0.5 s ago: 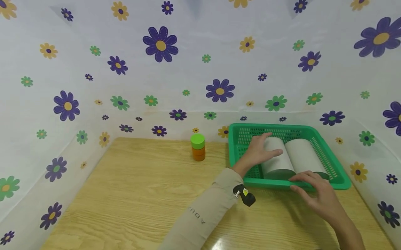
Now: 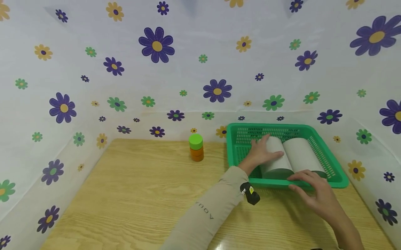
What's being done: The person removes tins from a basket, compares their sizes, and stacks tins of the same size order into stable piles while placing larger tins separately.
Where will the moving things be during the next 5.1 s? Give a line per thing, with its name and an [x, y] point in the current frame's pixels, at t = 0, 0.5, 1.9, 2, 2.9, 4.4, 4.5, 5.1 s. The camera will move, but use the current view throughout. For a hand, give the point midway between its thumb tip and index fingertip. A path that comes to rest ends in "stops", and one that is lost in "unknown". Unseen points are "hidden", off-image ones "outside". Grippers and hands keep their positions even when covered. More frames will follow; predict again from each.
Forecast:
white cylindrical tin: [275, 158] [275, 158] [265, 141] [262, 139] [240, 130] [161, 130] [160, 130] [163, 139]
left hand: [274, 142] [272, 143] [261, 129] [258, 127] [233, 120] [157, 125] [156, 126] [164, 134]

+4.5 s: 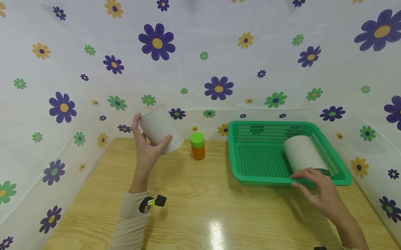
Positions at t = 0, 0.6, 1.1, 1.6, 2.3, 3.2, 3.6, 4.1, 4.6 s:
white cylindrical tin: [162, 129] [164, 138] [168, 142] stops
left hand: [157, 125] [166, 133] [169, 137] [168, 137] [169, 137] [170, 139] [169, 136] [169, 132] [187, 132]

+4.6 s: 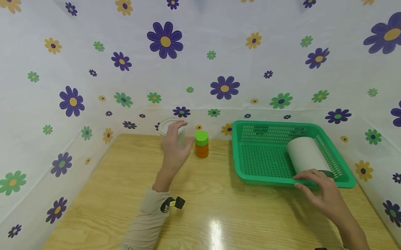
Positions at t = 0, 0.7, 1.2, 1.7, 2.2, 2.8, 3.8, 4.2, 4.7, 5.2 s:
left hand: [192, 130] [237, 132] [267, 134] [283, 137] [290, 140] [296, 144] [305, 145] [305, 146] [302, 146] [299, 137]

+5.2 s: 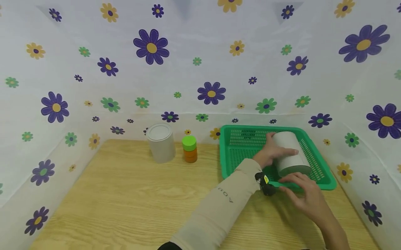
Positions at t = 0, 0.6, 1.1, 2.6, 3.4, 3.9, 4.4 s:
white cylindrical tin: [291, 153] [285, 143] [282, 138] [243, 142] [199, 148] [164, 163] [152, 169]
left hand: [284, 141] [276, 131] [272, 127] [240, 133] [197, 143] [166, 162] [156, 166]

